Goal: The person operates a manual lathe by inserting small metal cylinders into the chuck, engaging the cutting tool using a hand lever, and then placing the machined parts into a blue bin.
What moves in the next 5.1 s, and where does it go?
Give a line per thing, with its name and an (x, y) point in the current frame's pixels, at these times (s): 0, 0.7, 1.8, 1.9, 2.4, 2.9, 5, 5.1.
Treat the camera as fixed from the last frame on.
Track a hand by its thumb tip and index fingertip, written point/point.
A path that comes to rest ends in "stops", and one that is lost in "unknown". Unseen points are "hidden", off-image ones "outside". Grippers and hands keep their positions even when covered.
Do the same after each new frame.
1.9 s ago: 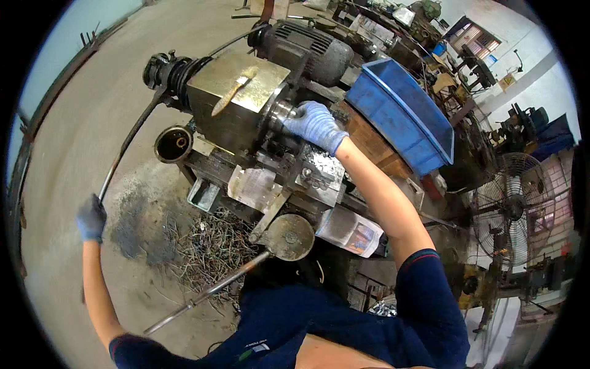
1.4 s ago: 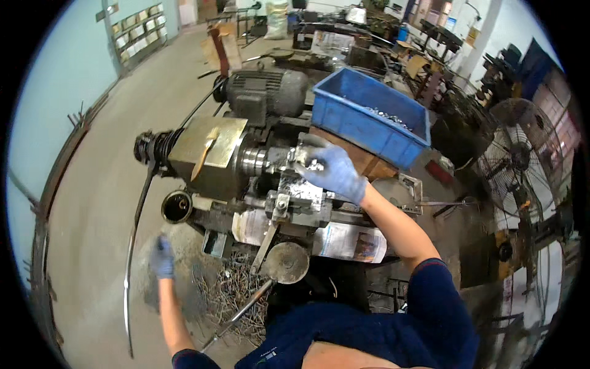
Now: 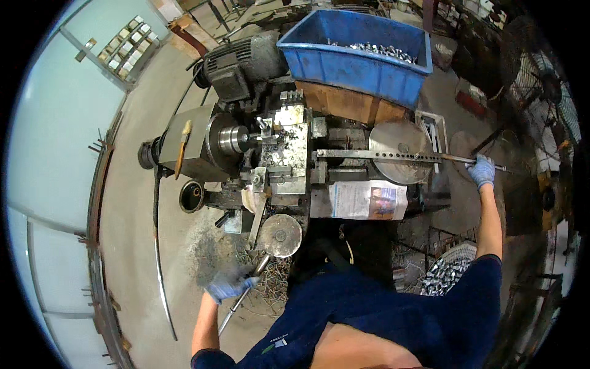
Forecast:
long curved chuck lever: (157, 249) (157, 249) (157, 249) (157, 249) (157, 249) (159, 235) (163, 202) (163, 202)
carriage feed lever on large disc: (475, 162) (467, 224) (468, 140) stops
chrome cross-slide lever on small disc: (242, 295) (246, 283) stops
small metal cylinder: (253, 139) (253, 139) (253, 139) (253, 139) (253, 139) (240, 139) hidden hidden
left hand: (260, 279)/(255, 272) (265, 277)/(264, 269) (226, 222)/(218, 215) (234, 217)/(227, 218) (230, 225)/(224, 223) (167, 255)/(161, 259) (172, 234)/(170, 236) (174, 233)/(169, 232)
right hand: (469, 164)/(477, 159) (456, 216)/(466, 218) (442, 197)/(450, 194) (440, 204)/(447, 204) (375, 155)/(382, 146) (240, 167)/(243, 149) (457, 239)/(461, 245) (458, 237)/(461, 243)

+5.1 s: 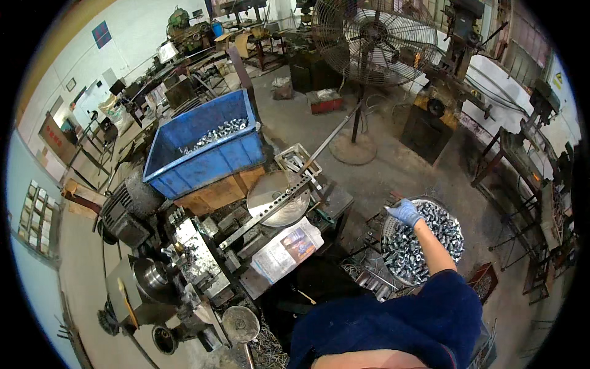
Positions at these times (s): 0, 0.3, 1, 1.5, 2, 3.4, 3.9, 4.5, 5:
long curved chuck lever: (146, 355) (146, 355) (146, 355) (146, 355) outside outside stops
carriage feed lever on large disc: (330, 138) (330, 138) (330, 138) (330, 138) (330, 138) (330, 138) (343, 147) (372, 197) (346, 155)
chrome cross-slide lever on small disc: (250, 356) (250, 356) (250, 356) (250, 356) (250, 356) (250, 356) (250, 356) outside outside
small metal cylinder: (387, 208) (282, 239) (208, 294) (162, 271) (161, 266) (170, 265) stops
left hand: outside (176, 308)/(182, 301) (214, 298)/(213, 293) outside outside (202, 347)/(199, 348) (243, 359)/(239, 352) (265, 352)/(260, 350) (267, 354)/(262, 353)
right hand: (382, 210)/(390, 211) (288, 256)/(280, 243) (236, 321)/(231, 301) (181, 293)/(178, 270) (165, 288)/(167, 267) (307, 170)/(308, 158) (330, 163)/(334, 152) (349, 198)/(359, 191) (334, 162)/(336, 151)

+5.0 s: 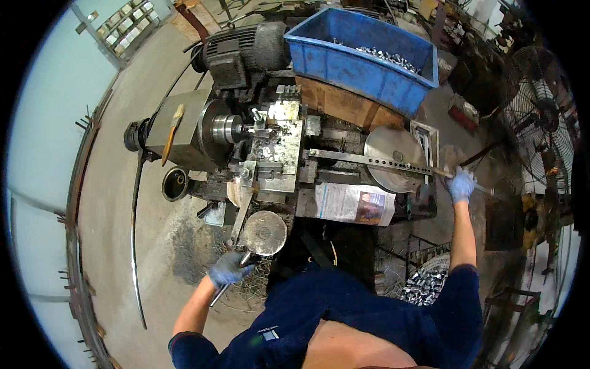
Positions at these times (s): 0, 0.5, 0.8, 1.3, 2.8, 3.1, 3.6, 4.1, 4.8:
long curved chuck lever: (133, 235) (133, 235) (133, 235) (133, 235) (145, 207) (145, 209) (147, 204) (146, 179) (146, 179)
carriage feed lever on large disc: (466, 183) (466, 161) stops
short black switch handle: (205, 210) (202, 211) (217, 202) (207, 212) hidden hidden hidden hidden hidden
left hand: (254, 268)/(251, 263) (206, 216)/(198, 212) (219, 207)/(212, 210) (206, 211)/(201, 209) (157, 218)/(158, 218) (158, 218)/(157, 219) (155, 213)/(154, 213) (163, 200)/(166, 204) (171, 193)/(173, 198)
right hand: (450, 176)/(459, 170) (427, 201)/(439, 195) (420, 219)/(427, 219) (380, 152)/(387, 145) (365, 70)/(376, 52) (368, 74)/(382, 55) (370, 91)/(387, 67) (467, 251)/(470, 259) (423, 270)/(432, 274)

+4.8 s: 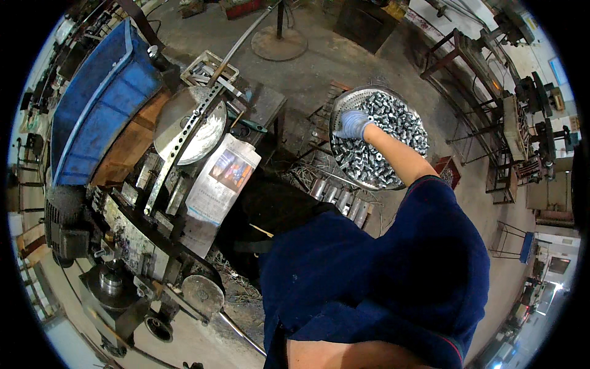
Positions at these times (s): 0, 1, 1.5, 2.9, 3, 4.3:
long curved chuck lever: (152, 360) (173, 367) outside outside outside outside
small metal cylinder: hidden (313, 92) (123, 236) (102, 233) (101, 231) (116, 259)
left hand: (169, 336)/(174, 336) (153, 305)/(159, 308) (204, 364)/(203, 363) outside outside (194, 311)/(192, 312)
right hand: (337, 134)/(349, 125) (312, 91)/(307, 105) (145, 251)/(135, 240) (99, 236)/(96, 227) (99, 234)/(97, 225) (248, 59)/(238, 41)

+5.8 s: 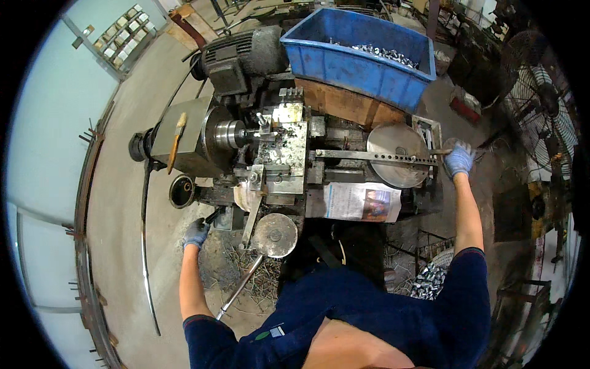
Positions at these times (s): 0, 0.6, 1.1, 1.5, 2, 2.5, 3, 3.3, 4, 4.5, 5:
long curved chuck lever: (144, 242) (144, 242) (144, 242) (158, 236) (158, 250) stops
small metal cylinder: (250, 135) (250, 135) (250, 135) (246, 129) (257, 171) (298, 207) (295, 210) (296, 205) (339, 138) hidden hidden
left hand: (211, 222)/(205, 215) (229, 216)/(222, 217) (176, 214)/(174, 208) (169, 251)/(163, 256) (181, 239)/(169, 226) (292, 221)/(292, 194) (301, 224)/(303, 210) (301, 217)/(304, 206) (263, 219)/(264, 205) (151, 224)/(141, 212) (148, 214)/(151, 214)
right hand: (450, 156)/(461, 146) (440, 190)/(449, 187) (274, 139)/(280, 121) (244, 152)/(250, 136) (250, 194)/(270, 174) (292, 242)/(296, 223) (293, 249)/(294, 226) (298, 242)/(297, 221) (333, 163)/(334, 149) (402, 88)/(409, 77) (461, 256)/(466, 261)

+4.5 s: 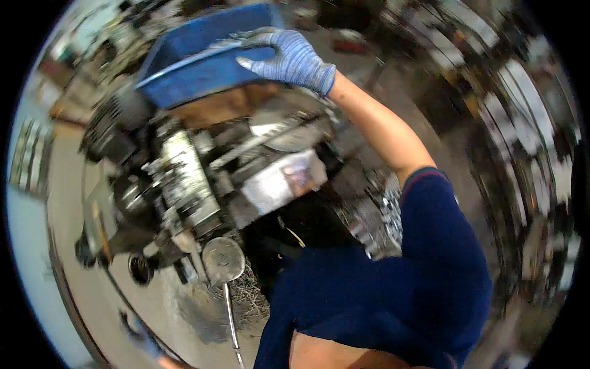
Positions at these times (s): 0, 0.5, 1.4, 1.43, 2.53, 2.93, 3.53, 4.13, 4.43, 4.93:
long curved chuck lever: (134, 314) (134, 314) (134, 314) (134, 314) (134, 314) (134, 314) (152, 324) (139, 316) (134, 325) (150, 329)
small metal cylinder: hidden hidden (362, 148) (357, 150) (193, 210) (154, 194) (156, 177) (154, 179) (150, 186) (156, 181)
left hand: (134, 314)/(121, 310) (130, 308)/(132, 305) (148, 287)/(144, 276) (151, 276)/(148, 265) (170, 218)/(179, 218) (132, 270)/(141, 271) (169, 332)/(169, 333) (157, 341)/(156, 342) (143, 338)/(140, 338) (187, 269)/(183, 268)
right hand: (247, 61)/(252, 46) (413, 169)/(422, 170) (382, 147)/(377, 152) (365, 149)/(361, 154) (202, 264)/(185, 237) (162, 231)/(159, 209) (154, 209)/(159, 188) (130, 201)/(146, 183) (129, 201)/(141, 184) (278, 97)/(287, 93)

